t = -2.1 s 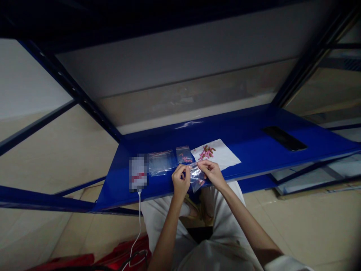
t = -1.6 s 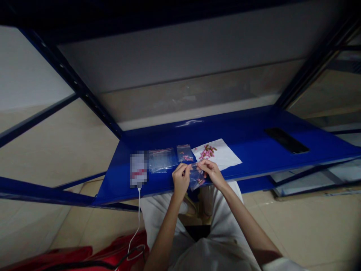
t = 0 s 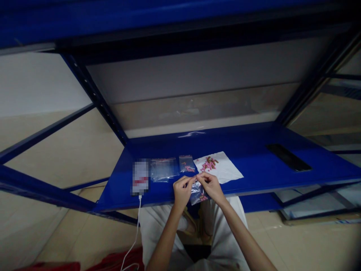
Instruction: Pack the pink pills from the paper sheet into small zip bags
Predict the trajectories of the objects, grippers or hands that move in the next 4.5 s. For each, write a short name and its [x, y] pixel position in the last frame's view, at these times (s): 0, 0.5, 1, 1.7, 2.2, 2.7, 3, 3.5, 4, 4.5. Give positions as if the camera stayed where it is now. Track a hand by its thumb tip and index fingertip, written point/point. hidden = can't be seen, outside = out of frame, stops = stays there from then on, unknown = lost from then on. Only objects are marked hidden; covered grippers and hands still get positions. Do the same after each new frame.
small clear zip bag: [197, 190] [196, 190] [196, 191] [194, 155] [186, 164] stops
small clear zip bag: hidden hidden hidden hidden hidden hidden hidden hidden [168, 167] [189, 170]
left hand: [194, 178]/[197, 182] [191, 178]/[195, 183] [189, 177]/[194, 184] [178, 179]/[177, 173] [174, 173]/[175, 166] [182, 173]/[187, 168] [182, 170]/[188, 163] [175, 170]/[177, 160] [173, 170]/[173, 165] [187, 179]/[192, 171]
right hand: [197, 176]/[195, 180] [196, 178]/[196, 182] [200, 174]/[201, 184] [196, 157]/[195, 155] [196, 162]/[195, 157] [193, 169]/[189, 166] [194, 171]/[190, 169] [197, 169]/[193, 168] [196, 169]/[191, 167] [204, 167]/[196, 168]

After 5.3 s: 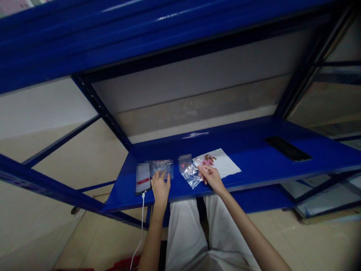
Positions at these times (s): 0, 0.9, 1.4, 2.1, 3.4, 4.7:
left hand: [168, 174]/[167, 171] [196, 178]/[195, 183] [193, 178]/[193, 188] [191, 177]/[193, 186] [198, 184]/[197, 176] [198, 185]/[197, 173]
right hand: [200, 167]/[198, 173] [196, 179]/[194, 175] [195, 183]/[192, 183] [195, 181]/[193, 182] [195, 178]/[189, 179] [192, 184]/[190, 178]

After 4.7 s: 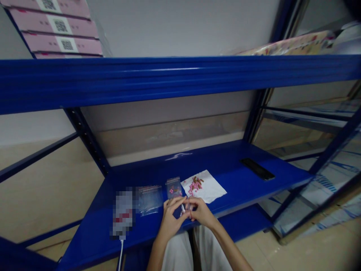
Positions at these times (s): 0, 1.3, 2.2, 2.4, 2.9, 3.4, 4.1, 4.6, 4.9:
small clear zip bag: [184, 209] [180, 203] [177, 201] [177, 201] [180, 206] [178, 200] stops
left hand: [189, 213]/[187, 199] [185, 208]/[180, 195] [182, 205]/[176, 193] [183, 206]/[177, 193] [188, 213]/[184, 198] [184, 207]/[178, 194] [186, 209]/[180, 195] stops
right hand: [183, 213]/[180, 205] [201, 193]/[200, 193] [202, 188]/[204, 189] [198, 188]/[200, 189] [182, 204]/[180, 204] [202, 188]/[201, 186] [182, 201]/[180, 200] [196, 193]/[195, 191] [194, 195]/[194, 193]

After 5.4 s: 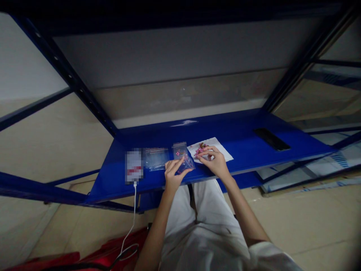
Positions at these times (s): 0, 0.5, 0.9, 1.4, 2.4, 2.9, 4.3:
right hand: [198, 156]/[199, 155] [190, 162]/[188, 161] [193, 163]/[193, 161] [190, 163]/[187, 161] [201, 154]/[200, 153] [191, 159]/[188, 158] [187, 161]/[183, 165]

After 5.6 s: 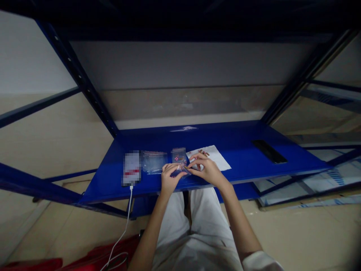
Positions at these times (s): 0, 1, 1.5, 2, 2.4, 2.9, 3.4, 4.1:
small clear zip bag: [181, 169] [182, 172] [181, 169] [183, 172] [187, 176] [188, 177] stops
left hand: [187, 173]/[183, 168] [183, 170]/[182, 168] [176, 166]/[178, 162] [179, 167]/[181, 167] [180, 168]/[179, 163] [181, 167]/[181, 168] stops
right hand: [189, 170]/[188, 168] [184, 169]/[182, 168] [182, 167]/[181, 165] [186, 168]/[184, 167] [187, 169]/[186, 170] [187, 167]/[185, 168] [187, 165]/[186, 169] [185, 168]/[182, 169]

